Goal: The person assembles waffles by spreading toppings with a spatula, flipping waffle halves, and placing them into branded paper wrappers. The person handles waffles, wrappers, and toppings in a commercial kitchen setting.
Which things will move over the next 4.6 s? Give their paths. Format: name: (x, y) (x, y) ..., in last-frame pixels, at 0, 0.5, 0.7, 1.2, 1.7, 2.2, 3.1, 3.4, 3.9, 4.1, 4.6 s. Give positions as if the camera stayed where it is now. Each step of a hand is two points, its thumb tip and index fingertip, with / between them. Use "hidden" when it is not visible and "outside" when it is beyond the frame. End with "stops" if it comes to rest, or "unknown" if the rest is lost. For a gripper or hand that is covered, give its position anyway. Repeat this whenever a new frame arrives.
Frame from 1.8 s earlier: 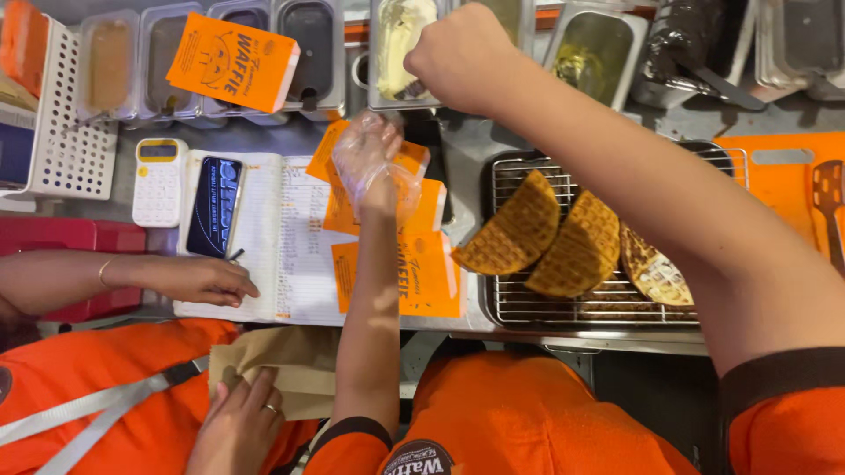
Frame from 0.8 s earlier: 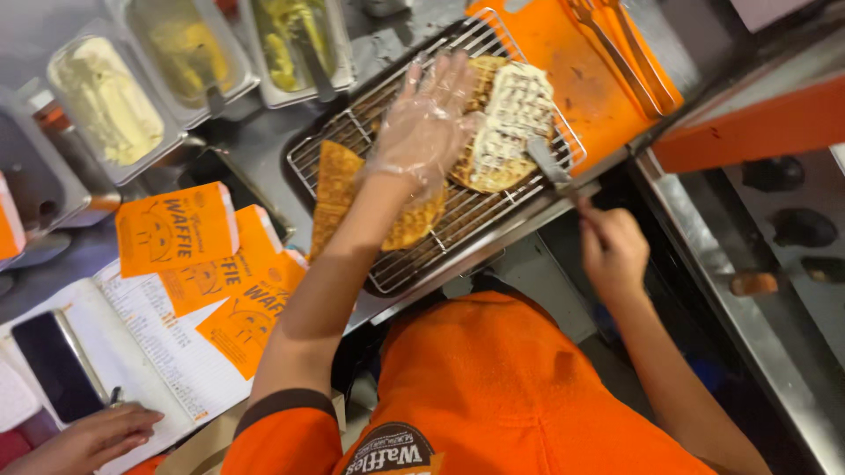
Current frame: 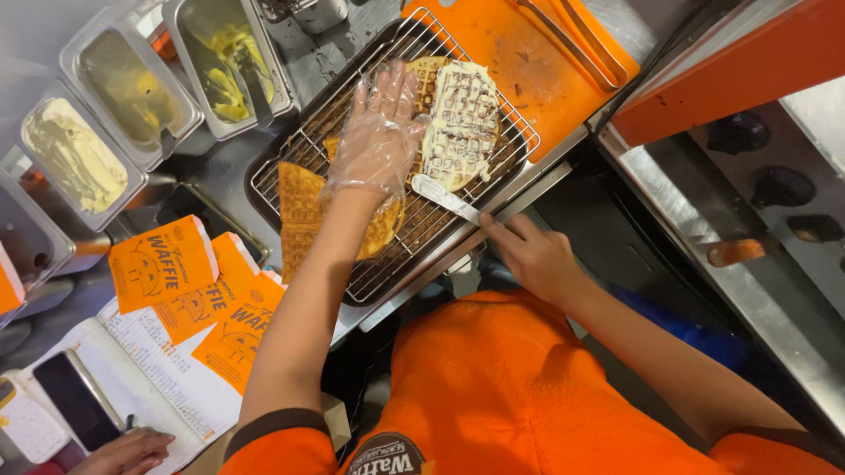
metal spreading spatula: (459, 207) (525, 136) (529, 127) (530, 133) (499, 83) (337, 142) (72, 238) stops
dark waffle with cream filling: (444, 121) (442, 115) (437, 111) (469, 75) (493, 112) (448, 145) stops
left hand: (423, 121)/(412, 70) (424, 110)/(368, 82) (421, 106)/(371, 91) (510, 143)/(484, 74) (518, 132)/(484, 68) (381, 266)/(370, 251) (380, 340)/(439, 298) (440, 332)/(442, 296) (440, 309)/(440, 290) (441, 301)/(429, 283) (432, 300)/(429, 276)
right hand: (509, 237)/(488, 209) (568, 182)/(551, 152) (577, 172)/(562, 143) (572, 180)/(558, 151) (548, 129)/(538, 102) (74, 191)/(71, 187) (485, 244)/(496, 256) (534, 243)/(541, 258) (462, 267)/(461, 261) (456, 260)/(456, 253) (449, 274)/(450, 267)

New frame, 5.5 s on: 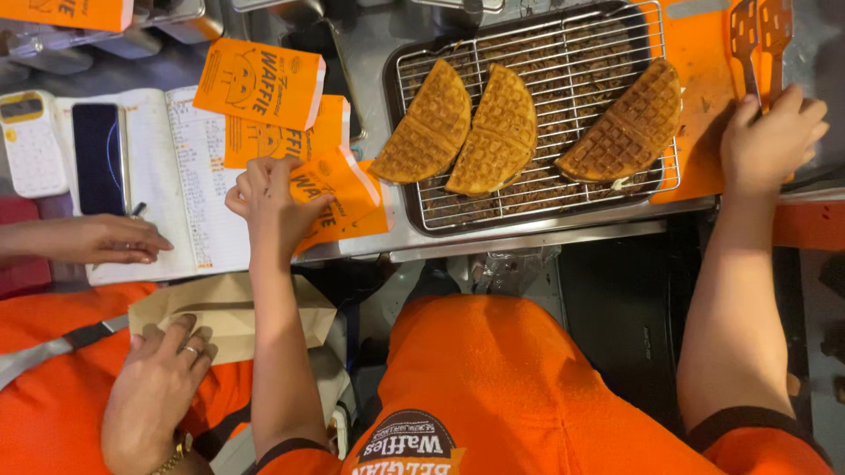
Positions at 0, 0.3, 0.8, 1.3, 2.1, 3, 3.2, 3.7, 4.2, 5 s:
golden folded waffle: (496, 132) (496, 132) (496, 132) (496, 132) (496, 132) (496, 132) (535, 136) (540, 113) (550, 67) (548, 151)
slotted metal tongs: (762, 73) (806, 61) (535, 220) (534, 234) (590, 288) (595, 201) (586, 171) (602, 161) (565, 157) (540, 214)
orange paper waffle wrapper: (323, 195) (308, 212) (372, 207) (371, 218) (519, 258) (375, 138) (388, 127) (375, 125) (405, 113) (404, 96)
left hand: (326, 202)/(298, 166) (289, 191)/(278, 177) (345, 175)/(361, 141) (360, 182)/(382, 158) (474, 274)/(480, 176) (349, 136)/(292, 71) (368, 125)/(321, 60) (327, 141)/(282, 57) (415, 138)/(405, 92) (432, 133)/(420, 91)
right hand: (753, 110)/(791, 90) (790, 104)/(812, 89) (585, 262)/(578, 232) (576, 270)/(563, 256) (583, 299)/(573, 286) (643, 224)/(638, 240) (630, 189)/(628, 206) (651, 197)/(643, 218) (584, 198)/(569, 209) (581, 249)/(569, 237)

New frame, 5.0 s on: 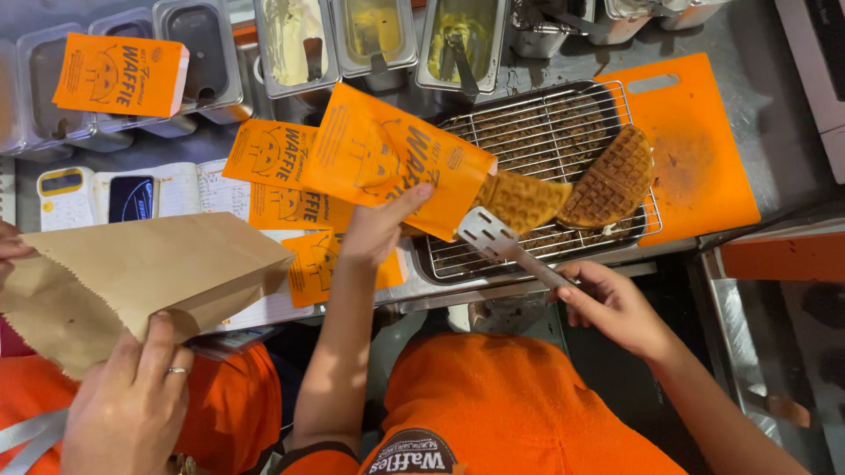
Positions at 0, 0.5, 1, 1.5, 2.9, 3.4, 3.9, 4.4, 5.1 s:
golden folded waffle: (512, 201) (486, 238) (510, 225) (498, 224) (524, 213) (383, 204) (280, 197) (278, 191) hidden
golden folded waffle: (443, 172) (443, 172) (443, 172) (443, 172) (443, 172) (443, 172) (443, 172) (389, 191) (446, 201)
slotted metal tongs: (526, 260) (512, 268) (531, 257) (570, 252) (564, 235) (591, 251) (570, 218) (491, 207) (527, 252)
orange paper waffle wrapper: (399, 161) (383, 157) (410, 172) (428, 203) (468, 202) (485, 230) (270, 235) (274, 211) (108, 315)
orange paper waffle wrapper: (341, 264) (341, 264) (341, 264) (341, 264) (341, 264) (341, 264) (341, 264) (341, 264) (312, 280)
left hand: (423, 190)/(413, 156) (392, 195)/(396, 162) (340, 178)/(300, 137) (435, 185)/(433, 178) (151, 378)/(142, 362) (152, 367)/(146, 349) (155, 367)/(149, 348) (163, 365)/(157, 353) (155, 335)/(142, 298)
right hand: (563, 290)/(552, 279) (548, 290)/(540, 283) (568, 281)/(570, 263) (579, 265)/(584, 243) (589, 250)/(594, 227) (597, 264)/(596, 239) (610, 233)/(613, 250) (521, 212)/(529, 228) (562, 278)/(558, 299)

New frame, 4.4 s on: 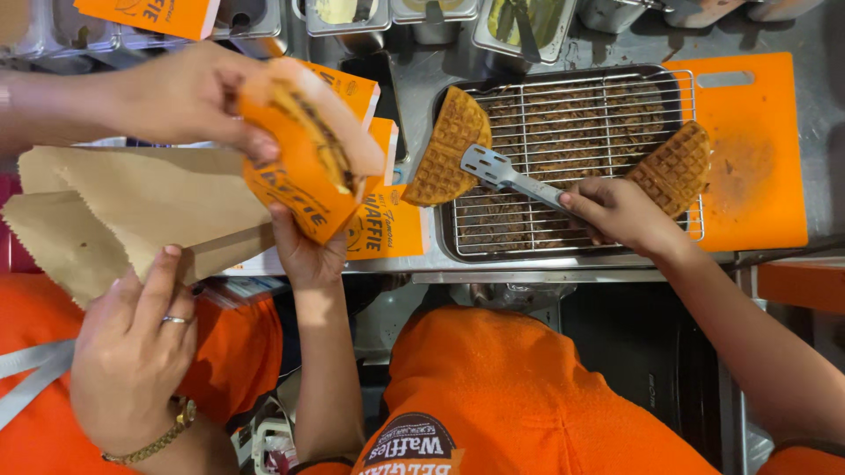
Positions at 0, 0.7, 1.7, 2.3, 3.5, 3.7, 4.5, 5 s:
dark waffle with cream filling: (669, 172) (669, 172) (669, 172) (669, 172) (669, 172) (669, 172) (669, 172) (637, 163)
golden folded waffle: (449, 149) (500, 172) (478, 127) (470, 203) (466, 203) (386, 179) hidden hidden
slotted metal tongs: (532, 187) (560, 240) (543, 188) (518, 248) (557, 243) (658, 228) (721, 270) (712, 222)
orange paper waffle wrapper: (309, 156) (132, 235) (132, 235) (132, 235) hidden hidden hidden hidden
orange paper waffle wrapper: (376, 224) (342, 233) (358, 232) (368, 201) (415, 211) (383, 207) hidden hidden
orange paper waffle wrapper: (379, 148) (379, 148) (379, 148) (379, 148) (379, 148) (379, 148) (346, 133) (347, 132)
left hand: (183, 294)/(177, 282) (177, 263)/(168, 223) (412, 239)/(389, 232) (413, 212)/(409, 215) (59, 232)/(98, 191) (96, 313)/(138, 287) (384, 157)/(365, 150) (376, 156)/(372, 156)
right hand: (564, 198)/(568, 216) (593, 274)/(583, 293) (573, 212)/(574, 226) (553, 278)/(553, 274) (612, 271)/(617, 241) (685, 268)/(673, 260) (748, 309)/(729, 319) (751, 252)/(740, 281)

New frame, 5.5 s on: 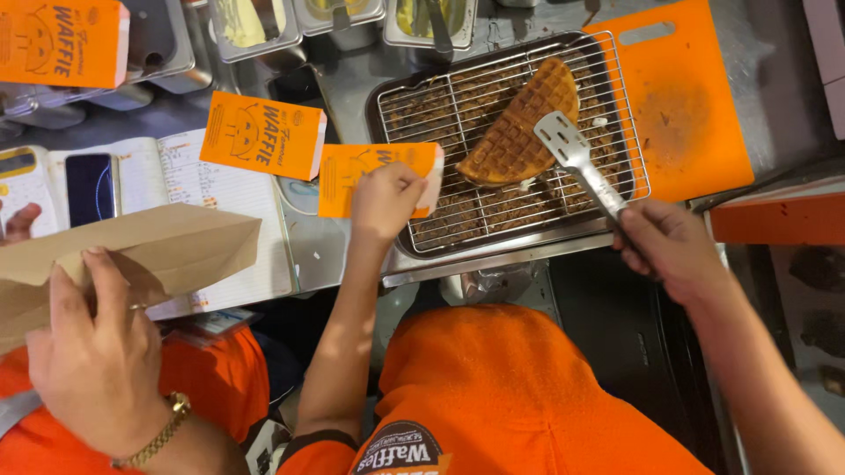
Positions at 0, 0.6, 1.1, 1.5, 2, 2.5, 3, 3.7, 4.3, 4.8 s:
dark waffle with cream filling: (523, 127) (508, 139) (510, 149) (503, 148) (505, 146) (506, 149) (525, 221) (486, 236) (226, 210) hidden
slotted metal tongs: (597, 185) (559, 195) (555, 207) (524, 214) (540, 217) (517, 234) (545, 279) (568, 247) (567, 118) (551, 132)
orange paper waffle wrapper: (380, 179) (388, 181) (394, 170) (417, 192) (422, 197) (411, 178) (431, 233) (441, 248) (254, 234) outside
orange paper waffle wrapper: (263, 135) (263, 135) (263, 135) (263, 135) (263, 135) (263, 135) (263, 135) (263, 135) (263, 135) (246, 150)
left hand: (421, 182)/(414, 184) (431, 180)/(425, 184) (447, 188)/(445, 177) (481, 173)/(472, 169) (478, 182)/(470, 182) (482, 183)/(467, 164) (395, 221)/(405, 188) (424, 269)/(426, 228) (272, 257)/(245, 244) (263, 198)/(222, 153)
right hand: (626, 217)/(621, 239) (588, 226)/(581, 236) (575, 235)/(565, 245) (541, 244)/(532, 251) (569, 235)/(558, 244) (541, 265)/(539, 271) (566, 301)/(559, 287) (604, 275)/(599, 233) (598, 156)/(610, 138) (514, 190)/(521, 151)

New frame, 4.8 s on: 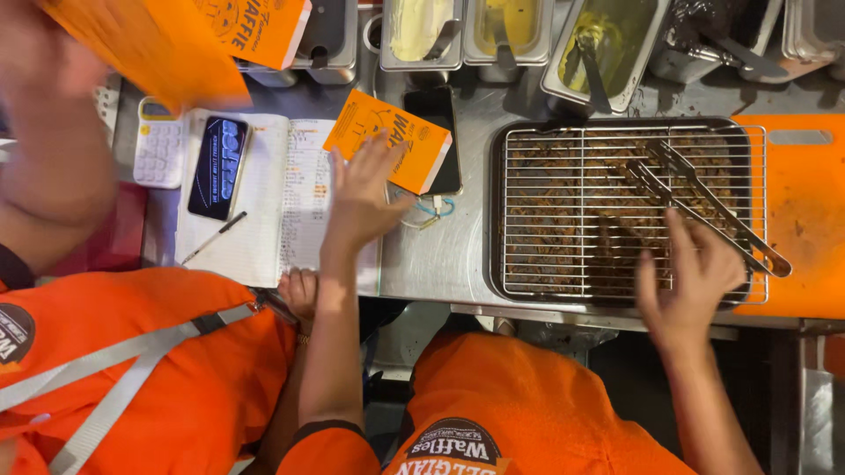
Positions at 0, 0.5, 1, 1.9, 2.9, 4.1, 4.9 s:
orange paper waffle wrapper: (387, 141) (394, 136) (482, 183) (478, 258) (510, 264) stops
stack of orange waffle wrappers: (253, 26) (253, 26) (253, 26) (304, 13) (455, 273) (437, 214) (481, 180)
left hand: (402, 190)/(387, 141) (406, 169)/(407, 166) (333, 46)/(332, 37) outside (468, 245)/(495, 216) (399, 211)/(410, 187) (483, 150)/(492, 136)
right hand: (647, 255)/(674, 221) (551, 245)/(566, 204) (535, 220)/(581, 173) (539, 275)/(557, 234) (518, 263)/(515, 241) (508, 329)/(494, 295) (591, 353)/(594, 324)

